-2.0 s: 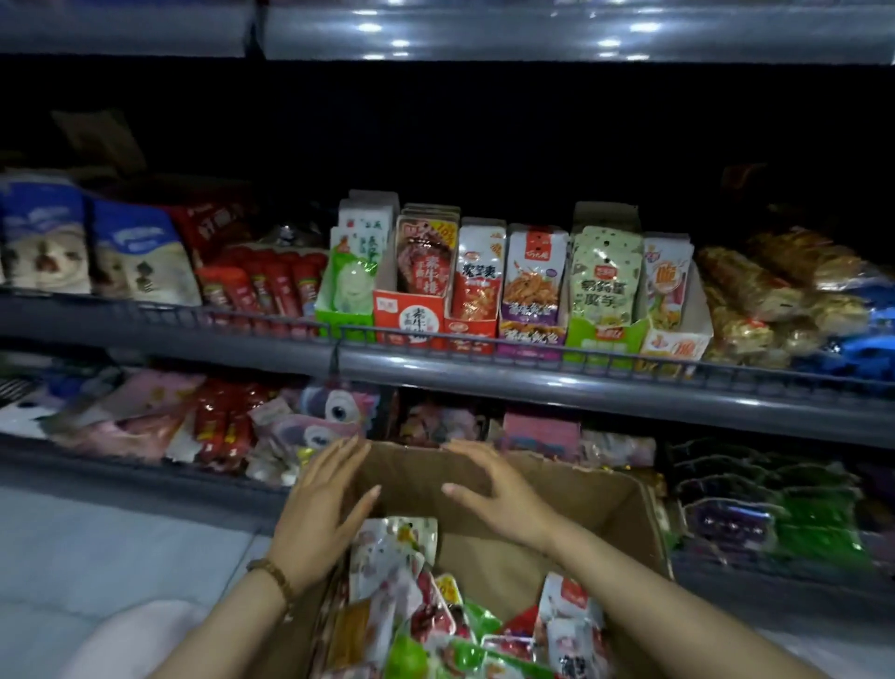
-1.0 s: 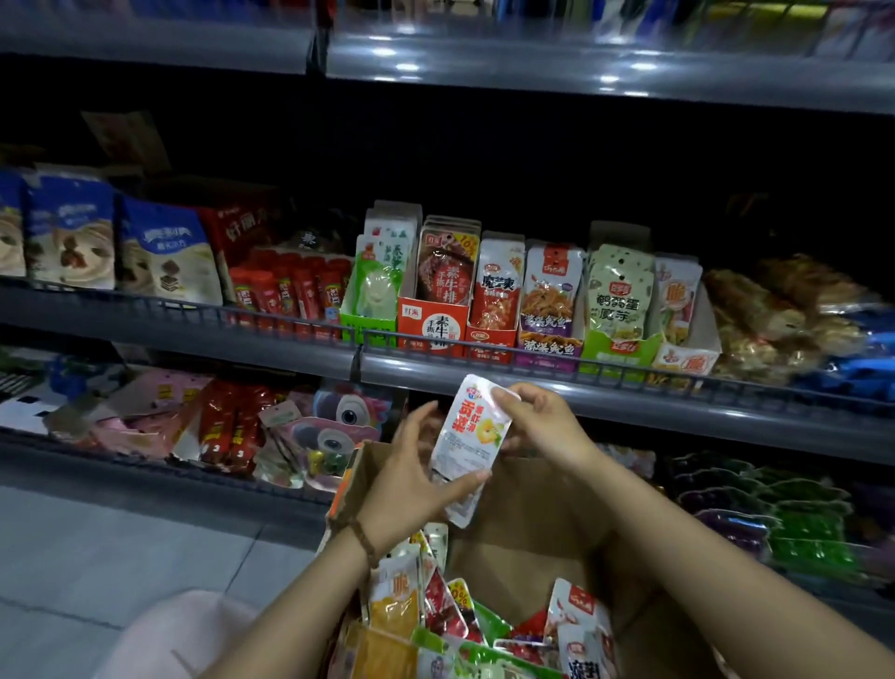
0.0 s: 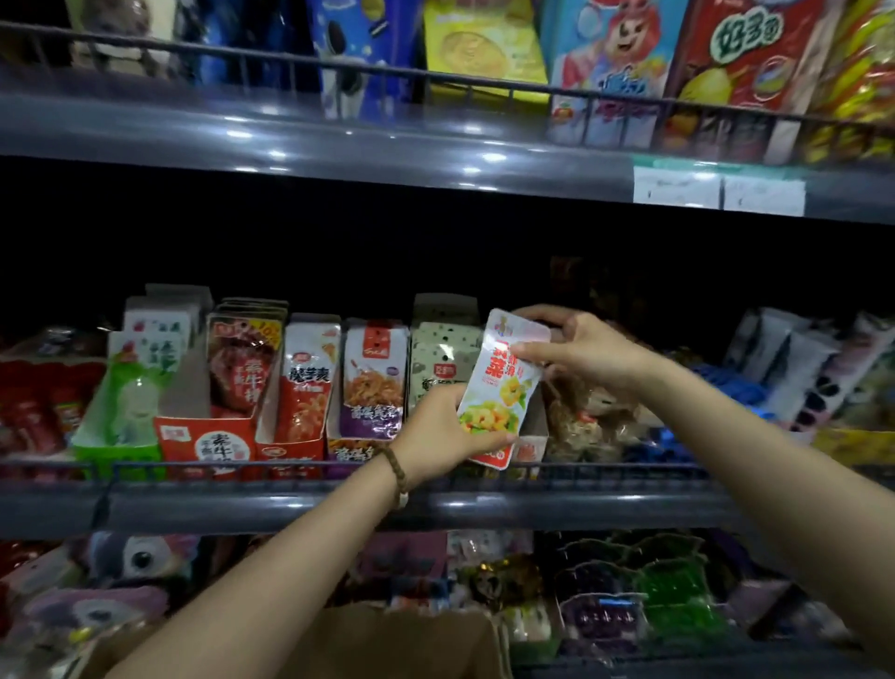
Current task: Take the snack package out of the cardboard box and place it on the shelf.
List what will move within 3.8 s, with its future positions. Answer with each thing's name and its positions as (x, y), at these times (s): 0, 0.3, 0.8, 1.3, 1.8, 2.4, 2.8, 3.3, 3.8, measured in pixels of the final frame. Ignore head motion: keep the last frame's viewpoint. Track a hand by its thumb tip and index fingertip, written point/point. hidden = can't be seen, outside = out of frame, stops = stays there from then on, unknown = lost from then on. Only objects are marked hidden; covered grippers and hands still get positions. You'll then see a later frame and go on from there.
white and red vegetable snack packet: (501, 388) (534, 330) (508, 390) (506, 386) (506, 386) (506, 386) (506, 386) (506, 386) hidden
white and orange snack packet: outside outside outside outside outside outside outside (316, 562) (455, 405)
left hand: (515, 438)/(509, 410) (490, 384)/(470, 354) (493, 409)/(474, 370) (388, 477)/(374, 417) outside/(84, 653) outside outside/(207, 584) (348, 539)/(365, 558) (461, 459)/(457, 445)
right hand: (512, 351)/(505, 322) (543, 314)/(541, 285) (505, 376)/(506, 333) (460, 389)/(467, 347) outside/(220, 672) outside (236, 572)/(227, 591) (353, 480)/(360, 436) (472, 388)/(475, 334)

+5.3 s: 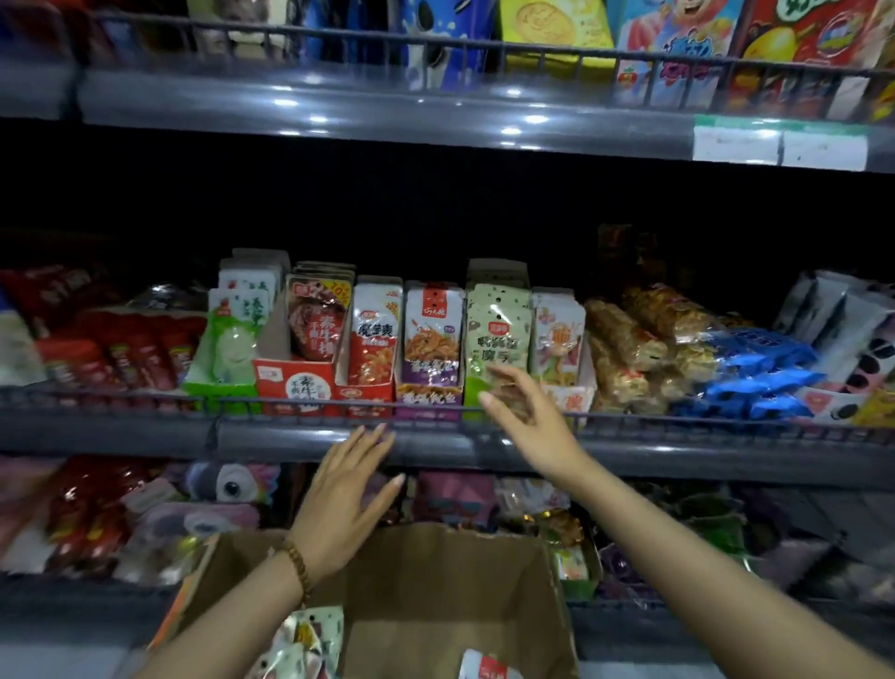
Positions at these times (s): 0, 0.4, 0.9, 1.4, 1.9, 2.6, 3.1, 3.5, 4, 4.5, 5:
green quail egg konjac packet: outside outside outside (283, 566) (337, 480) (515, 302) (498, 347) stops
red and white konjac packet: hidden hidden hidden hidden outside outside outside outside outside outside (271, 571)
left hand: (403, 478)/(396, 426) (218, 614)/(220, 553) (221, 627)/(206, 564) (331, 623)/(290, 511) (357, 475)/(370, 453) (490, 298)/(485, 276) (470, 334)/(468, 313) (438, 370)/(437, 333) (231, 594)/(235, 542) (222, 630)/(218, 566) (272, 587)/(286, 567)
right hand: (479, 395)/(480, 365) (332, 616)/(333, 607) outside (333, 518)/(332, 535) (386, 449)/(375, 435) (538, 288)/(545, 235) (508, 340)/(509, 305) (484, 350)/(497, 307) (306, 608)/(305, 579) outside (319, 497)/(319, 502)

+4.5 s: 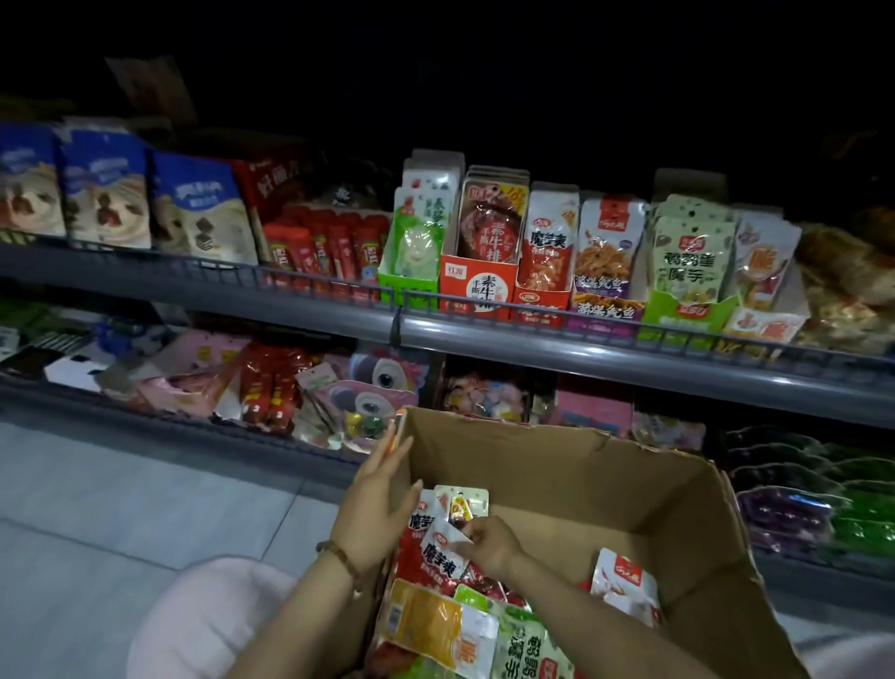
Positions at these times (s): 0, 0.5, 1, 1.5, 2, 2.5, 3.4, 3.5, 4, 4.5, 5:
red and white konjac packet: (441, 563) (496, 431) (552, 303) (554, 235) (546, 254) stops
red vegetarian steak packet: hidden (472, 531) (472, 531) (472, 531) (472, 531) (472, 531) (469, 497) (475, 465) (497, 321) (500, 185) (507, 178)
left hand: (423, 478)/(415, 429) (494, 444)/(488, 436) (539, 333)/(541, 324) (533, 275)/(509, 244) (525, 298)/(503, 247) (424, 458)/(400, 407) (419, 461)/(388, 413) (440, 445)/(404, 396) (487, 340)/(488, 344) (483, 210)/(483, 207) (461, 237)/(450, 213)
right hand: (447, 546)/(461, 544) (518, 381)/(519, 386) (566, 293)/(559, 237) (561, 216)/(566, 166) (545, 257)/(556, 199) (487, 416)/(483, 368) (490, 482)/(493, 492) (503, 446)/(503, 455) (537, 311)/(543, 283) (527, 165)/(535, 143) (537, 152)/(540, 141)

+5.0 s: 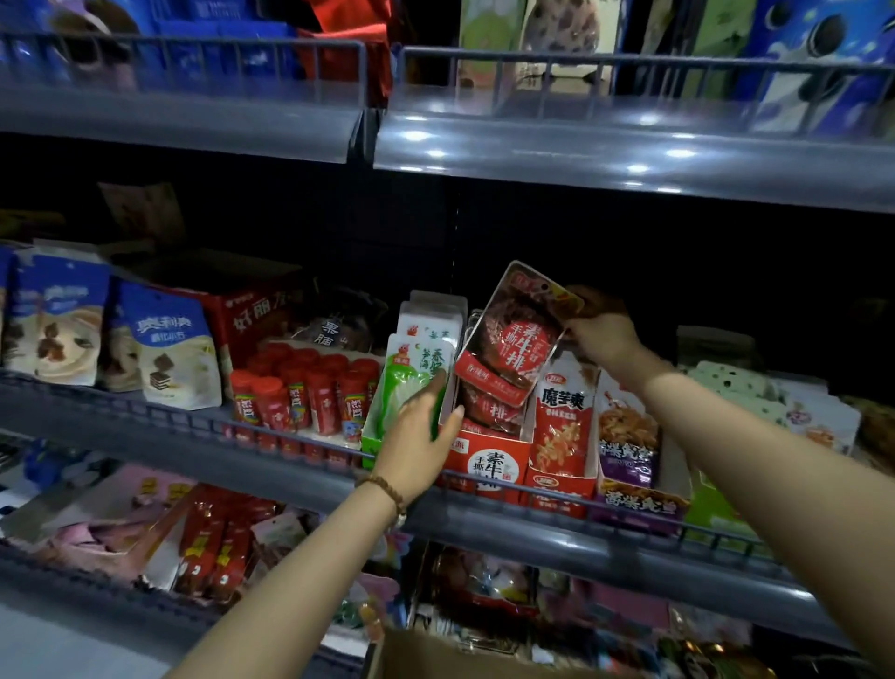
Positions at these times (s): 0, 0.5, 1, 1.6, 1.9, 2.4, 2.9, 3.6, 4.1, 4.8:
red vegetarian steak packet: (517, 335) (493, 387) stops
green quail egg konjac packet: outside outside outside outside outside outside (725, 590) (743, 457) (752, 456) (752, 456)
left hand: (464, 404)/(451, 371) (458, 404)/(456, 374) (470, 533)/(449, 465) outside/(389, 666) outside/(387, 661) outside (704, 560)/(717, 587) (730, 433)/(710, 397) (656, 598)/(642, 535) outside
right hand: (550, 309)/(552, 295) (507, 349)/(518, 332) (492, 477)/(502, 406) outside outside (621, 668)/(595, 673) (778, 602)/(786, 497) (771, 460)/(776, 399) (778, 525)/(788, 449) outside

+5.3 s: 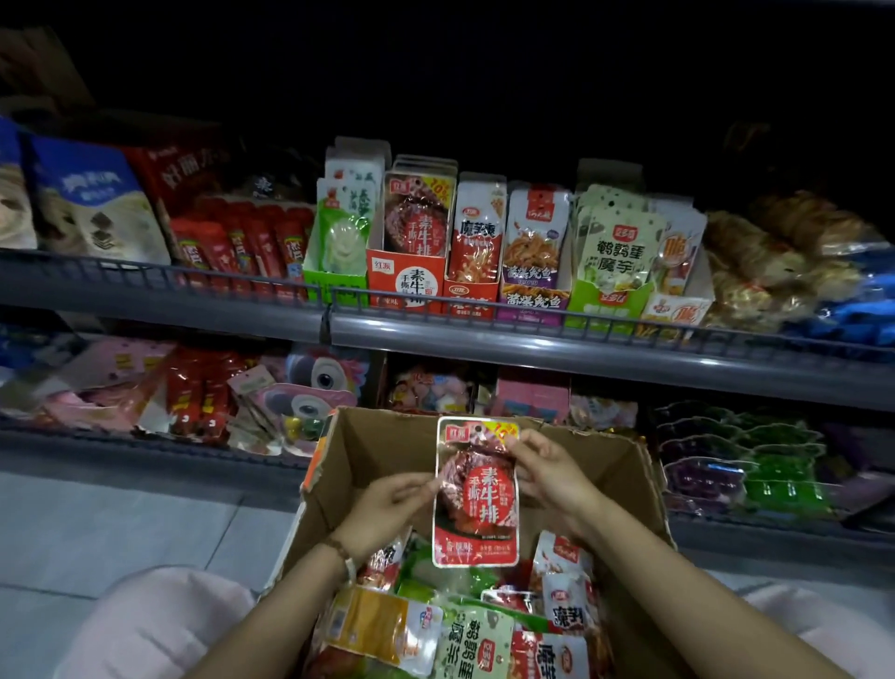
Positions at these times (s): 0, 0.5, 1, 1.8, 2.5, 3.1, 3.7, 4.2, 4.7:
red vegetarian steak packet: (477, 491) (465, 386) (438, 144) (416, 225) stops
green quail egg konjac packet: (471, 648) (471, 648) (471, 648) (471, 648) (471, 648) (475, 652) (525, 499) (624, 274) (637, 214)
left hand: (440, 485)/(444, 478) (439, 363)/(447, 369) (382, 152)/(379, 138) (393, 234)/(377, 228) (465, 465)/(466, 435) (472, 594)/(450, 617) (516, 464)/(512, 479) (597, 247)/(597, 254) (608, 194)/(599, 194)
right hand: (504, 439)/(509, 452) (498, 327)/(490, 298) (445, 138)/(475, 98) (421, 218)/(429, 169) (511, 450)/(506, 422) (508, 645)/(508, 624) (542, 451)/(548, 421) (629, 284)/(664, 203) (641, 223)/(677, 145)

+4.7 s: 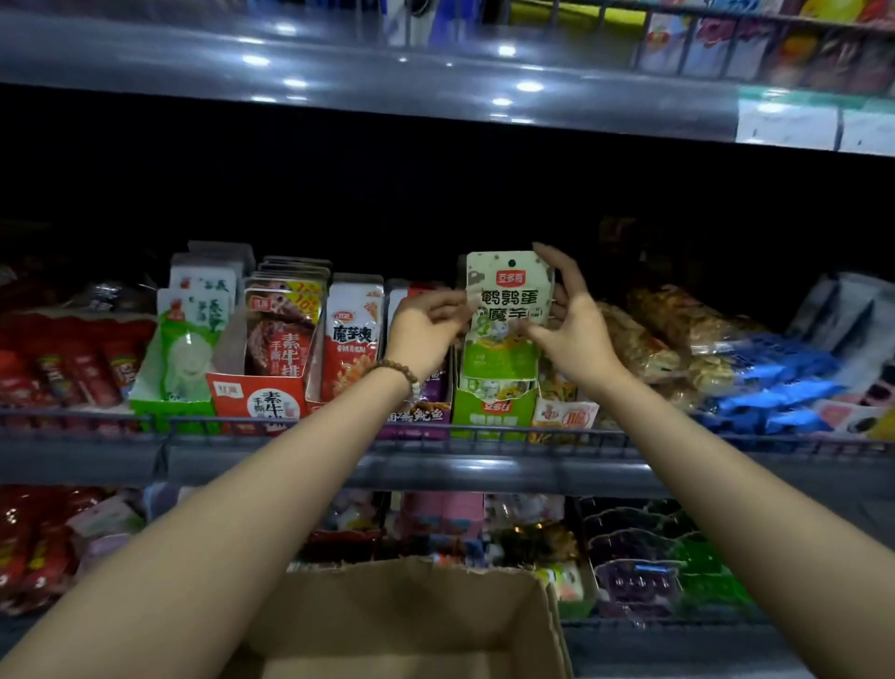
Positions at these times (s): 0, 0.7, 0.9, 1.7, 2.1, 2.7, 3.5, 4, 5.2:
green quail egg konjac packet: (505, 322) (500, 362) stops
red vegetarian steak packet: outside outside outside outside outside (251, 535) (292, 277) (282, 336) (278, 330)
left hand: (474, 301)/(468, 299) (450, 398)/(444, 367) (403, 526)/(401, 489) outside (314, 647)/(323, 638) (258, 562)/(283, 506) (207, 356)/(205, 327) (236, 390)/(218, 342) outside
right hand: (512, 330)/(534, 252) (505, 379)/(531, 308) (457, 492)/(463, 409) outside (369, 587)/(360, 587) (256, 478)/(264, 484) (301, 268)/(332, 240) (288, 331)/(289, 279) outside

